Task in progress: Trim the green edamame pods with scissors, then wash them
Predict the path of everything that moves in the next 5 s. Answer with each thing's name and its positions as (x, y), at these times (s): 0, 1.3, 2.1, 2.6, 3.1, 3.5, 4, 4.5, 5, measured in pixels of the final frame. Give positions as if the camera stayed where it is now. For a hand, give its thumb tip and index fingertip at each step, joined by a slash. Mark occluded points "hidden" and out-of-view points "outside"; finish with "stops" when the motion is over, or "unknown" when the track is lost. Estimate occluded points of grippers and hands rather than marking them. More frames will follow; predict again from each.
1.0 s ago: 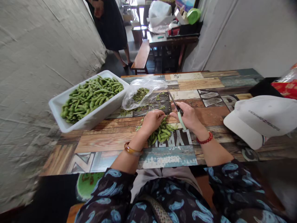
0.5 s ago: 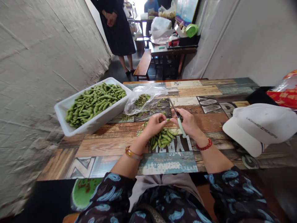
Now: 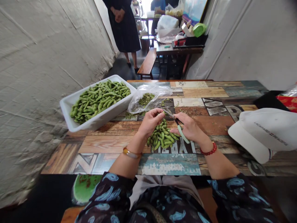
scissors with mint green handles: (177, 121) (178, 120) (175, 121) (175, 122) (174, 122) (180, 119) (178, 120) (181, 120) (181, 117)
green edamame pod: (161, 112) (154, 116) (161, 117) (160, 116) (158, 115) (154, 119) hidden hidden hidden
green edamame pod: hidden hidden hidden hidden hidden hidden hidden (168, 115) (168, 125)
left hand: (167, 114)/(164, 114) (161, 112)/(157, 112) (167, 115)/(161, 117) (167, 115)/(161, 117) (164, 113)/(159, 114) (160, 111)/(158, 115) (167, 126)/(164, 125) (169, 119)/(166, 121) (174, 126)/(172, 128)
right hand: (169, 131)/(171, 118) (170, 126)/(172, 116) (167, 131)/(169, 118) (167, 131)/(169, 120) (169, 129)/(169, 120) (172, 124)/(174, 115) (171, 124)/(171, 116) (172, 121)/(174, 114) (174, 123)/(172, 116)

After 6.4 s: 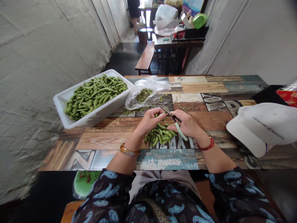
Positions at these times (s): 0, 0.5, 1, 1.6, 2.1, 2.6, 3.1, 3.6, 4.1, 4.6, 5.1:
green edamame pod: (160, 114) (157, 109) (156, 109) (157, 111) (160, 111) (141, 111) hidden hidden hidden hidden hidden
left hand: (167, 114)/(163, 119) (163, 109)/(160, 111) (161, 109)/(160, 108) (163, 109)/(160, 109) (161, 108)/(159, 110) (146, 103)/(143, 106) (154, 118)/(152, 118) (161, 110)/(159, 108) (167, 114)/(165, 114) (163, 111)/(160, 110) (163, 110)/(158, 110)
right hand: (167, 128)/(168, 116) (169, 120)/(171, 112) (166, 127)/(168, 115) (166, 127)/(168, 115) (166, 126)/(167, 116) (169, 121)/(170, 113) (169, 121)/(169, 113) (166, 127)/(167, 115) (165, 129)/(167, 116) (166, 125)/(167, 117) (164, 128)/(167, 116)

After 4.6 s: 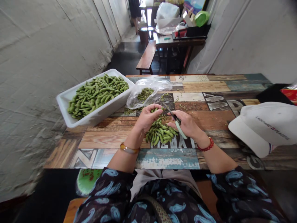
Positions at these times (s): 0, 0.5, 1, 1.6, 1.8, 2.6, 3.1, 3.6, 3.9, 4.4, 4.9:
green edamame pod: hidden hidden hidden hidden hidden (154, 110) (153, 107) (158, 108) (158, 106) (160, 110) (159, 113)
left hand: (164, 110)/(161, 109) (164, 110)/(159, 109) (165, 110)/(160, 111) (161, 114)/(160, 115) (158, 120)/(158, 120) (159, 111)/(154, 111) (156, 106)/(150, 108) (163, 107)/(159, 110) (162, 107)/(161, 107) (164, 107)/(161, 112) (167, 113)/(166, 117)

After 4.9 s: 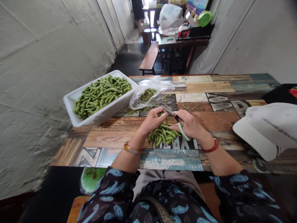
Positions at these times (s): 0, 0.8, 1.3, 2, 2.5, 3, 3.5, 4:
scissors with mint green handles: (177, 118) (180, 116) (179, 117) (183, 116) (183, 113) (183, 114) (180, 116) (178, 117)
left hand: (170, 113)/(169, 117) (167, 112)/(164, 114) (141, 91)/(141, 91) (159, 118)/(161, 119) (168, 128)/(169, 128) (164, 113)/(167, 111) stops
right hand: (170, 128)/(171, 116) (173, 120)/(173, 114) (173, 122)/(173, 114) (174, 119)/(175, 111) (175, 117)/(176, 110) (174, 119)/(174, 110) (173, 121)/(173, 111) (170, 125)/(172, 113)

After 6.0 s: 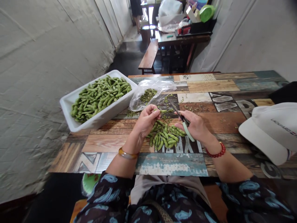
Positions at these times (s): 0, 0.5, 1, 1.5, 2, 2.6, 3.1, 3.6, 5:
green edamame pod: (157, 111) (160, 114) (164, 113) (165, 114) (152, 113) hidden hidden hidden hidden
left hand: (162, 111)/(156, 112) (166, 113)/(161, 114) (166, 113)/(160, 114) (167, 114)/(161, 115) (153, 113)/(152, 109) (159, 120)/(161, 121) (166, 116)/(166, 116) (170, 118)/(167, 119) (170, 119)/(165, 119)
right hand: (174, 125)/(175, 114) (171, 131)/(172, 117) (171, 131)/(172, 117) (171, 130)/(173, 118) (175, 123)/(176, 113) (176, 122)/(176, 113) (173, 131)/(173, 117) (171, 133)/(171, 119) (171, 133)/(171, 121)

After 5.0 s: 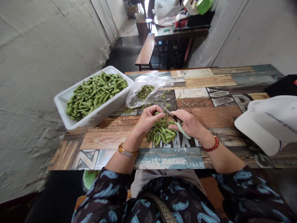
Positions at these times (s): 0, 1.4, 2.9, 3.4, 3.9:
green edamame pod: (158, 113) (161, 107) hidden hidden hidden
left hand: (167, 114)/(162, 115) (161, 108)/(158, 108) (161, 110)/(162, 110) (160, 109)/(155, 109) (166, 113)/(164, 113)
right hand: (168, 128)/(168, 116) (169, 125)/(169, 114) (170, 122)/(171, 111) (169, 126)/(169, 113) (168, 128)/(168, 115)

